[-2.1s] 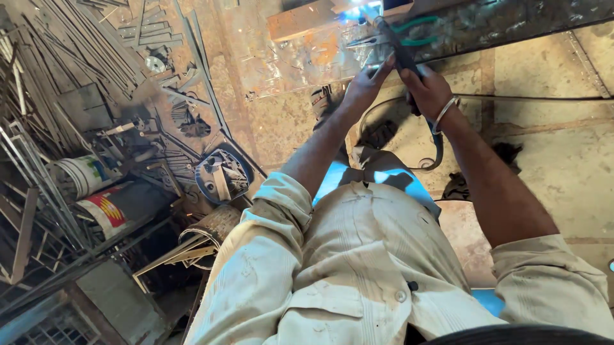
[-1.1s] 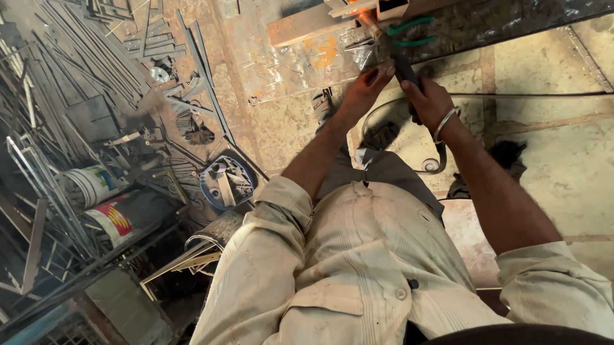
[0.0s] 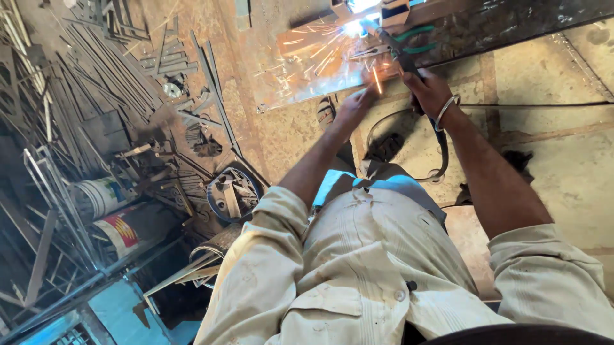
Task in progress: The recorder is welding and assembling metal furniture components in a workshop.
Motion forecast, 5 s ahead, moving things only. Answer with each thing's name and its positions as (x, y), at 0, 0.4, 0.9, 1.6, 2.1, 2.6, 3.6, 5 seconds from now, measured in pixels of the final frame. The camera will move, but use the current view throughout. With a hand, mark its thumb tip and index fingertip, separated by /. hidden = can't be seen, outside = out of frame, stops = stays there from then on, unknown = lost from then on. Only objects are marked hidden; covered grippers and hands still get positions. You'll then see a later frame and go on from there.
welding torch: (401, 58) (407, 64) (548, 91) outside outside outside outside outside
left hand: (376, 85)/(381, 95) (315, 126)/(306, 128) (309, 144)/(299, 144) (360, 134)/(356, 134) (373, 134)/(364, 138) (411, 143)/(399, 148) (401, 172)/(395, 174) outside
right hand: (406, 73)/(410, 88) (418, 85)/(419, 94) unknown

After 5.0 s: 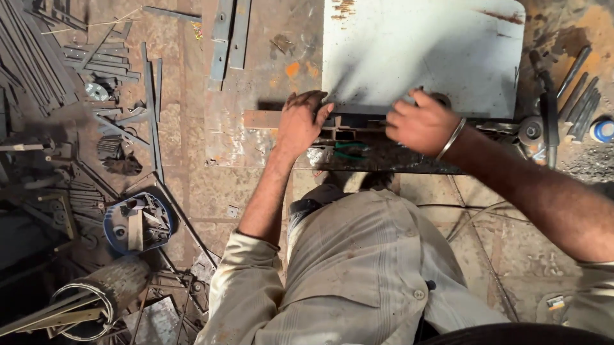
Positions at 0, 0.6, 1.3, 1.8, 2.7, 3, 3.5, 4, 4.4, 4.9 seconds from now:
flat steel bar with two welded rods: (369, 110) (369, 110) (369, 110) (369, 110) (369, 110) (369, 110) (381, 131) (399, 61) (431, 19) (427, 9)
T-handle clamp screw: (384, 117) (411, 118) stops
left hand: (332, 109)/(321, 97) (327, 108)/(323, 103) (319, 127)/(303, 107) (324, 121)/(308, 104) (283, 149)/(285, 157) (255, 131)/(257, 136) (358, 129)/(356, 126) (381, 66)/(367, 64) (392, 30)/(390, 29) (334, 72)/(310, 55)
right hand: (398, 131)/(400, 122) (393, 174)/(404, 154) (386, 166)/(395, 157) (496, 135)/(524, 125) (463, 147)/(469, 154) (521, 129)/(526, 132) (408, 135)/(408, 125) (423, 67)/(424, 66) (479, 44)/(483, 39) (470, 115)/(482, 84)

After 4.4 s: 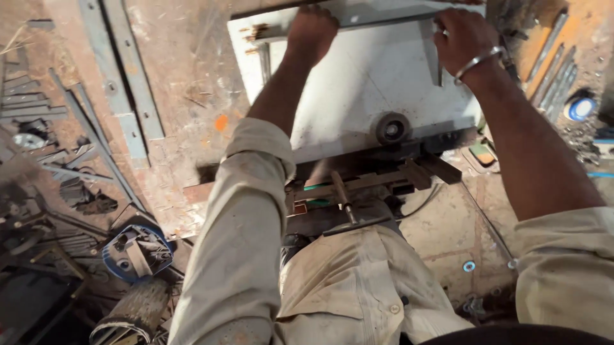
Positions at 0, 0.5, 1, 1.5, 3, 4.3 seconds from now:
flat steel bar with two welded rods: (369, 19) (359, 19) (359, 19) (359, 19) (388, 99) hidden
left hand: (327, 30)/(325, 28) (269, 108)/(236, 88) (277, 109)/(248, 106) (277, 108)/(249, 110) (287, 112)/(270, 121) (193, 230)/(204, 221)
right hand: (433, 39)/(438, 31) (434, 118)/(444, 81) (438, 116)/(446, 78) (437, 110)/(443, 75) (481, 79)/(484, 76) unknown

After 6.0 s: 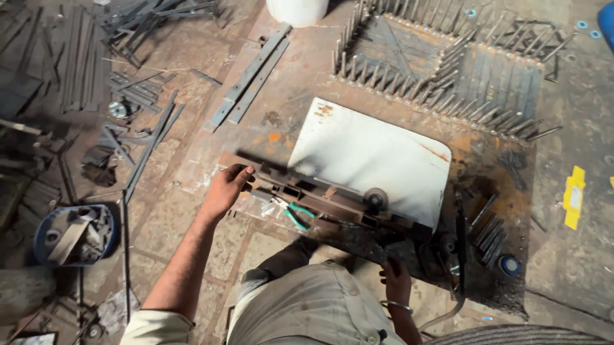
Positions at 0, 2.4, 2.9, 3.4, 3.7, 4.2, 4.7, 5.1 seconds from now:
flat steel bar with holes: hidden (258, 76) (247, 90) (240, 110) (240, 123) (299, 148) (349, 240) (335, 263)
left hand: (250, 169)/(250, 173) (245, 120)/(235, 112) (231, 124)/(233, 125) (217, 130)/(223, 134) (208, 131)/(219, 133) (194, 178)/(217, 179) (249, 240)/(260, 251) (239, 254)/(251, 260)

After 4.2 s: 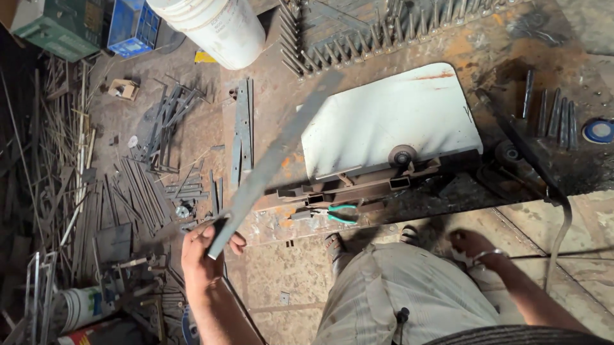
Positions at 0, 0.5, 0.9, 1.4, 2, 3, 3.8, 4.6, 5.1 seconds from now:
flat steel bar with holes: (278, 158) (373, 206) (380, 233) (380, 215) (355, 189) (360, 184) (359, 186) (366, 186) (384, 182)
left hand: (209, 232)/(231, 223) (283, 255)/(301, 259) (288, 271)/(305, 271) (293, 238)/(300, 239) (252, 216)/(260, 221) (296, 189)/(295, 192) (302, 195)/(300, 193) (302, 190)/(304, 192) (347, 186)/(357, 183)
right hand: (452, 237)/(451, 241) (486, 162)/(474, 166) (471, 172)/(464, 175) (477, 176)/(473, 169) (462, 155)/(457, 155) (429, 168)/(434, 165) (434, 171)/(439, 166) (449, 166)/(450, 162) (436, 227)/(446, 215)

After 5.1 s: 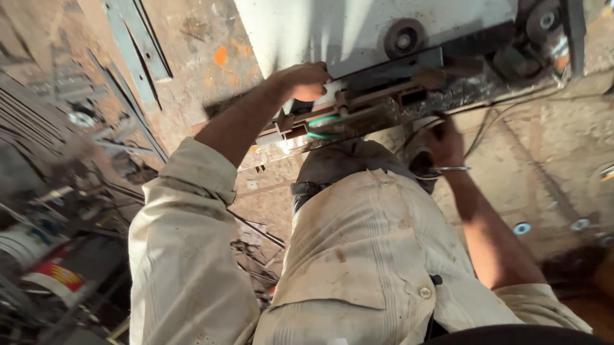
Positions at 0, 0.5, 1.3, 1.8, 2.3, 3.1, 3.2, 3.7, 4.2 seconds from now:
flat steel bar with holes: (369, 79) (359, 72) (364, 75) (365, 78) (370, 75) (375, 70) stops
T-handle clamp screw: (343, 112) (343, 112) (343, 112) (343, 112) (343, 112) (321, 130) (338, 112) (334, 134) (395, 87)
left hand: (320, 91)/(330, 81) (317, 90)/(325, 81) (338, 92)/(329, 89) (334, 89)/(338, 85) (326, 80)/(339, 80) (337, 80)/(340, 76) (336, 80)/(339, 77) (320, 68)/(324, 63) (326, 50)/(333, 39)
right hand: (426, 128)/(437, 111) (347, 137)/(376, 112) (322, 110)/(360, 94) (325, 103)/(360, 89) (355, 130)/(391, 113) (329, 133)/(315, 108) (331, 124)/(336, 94) (337, 144)/(324, 122) (356, 85)/(391, 66)

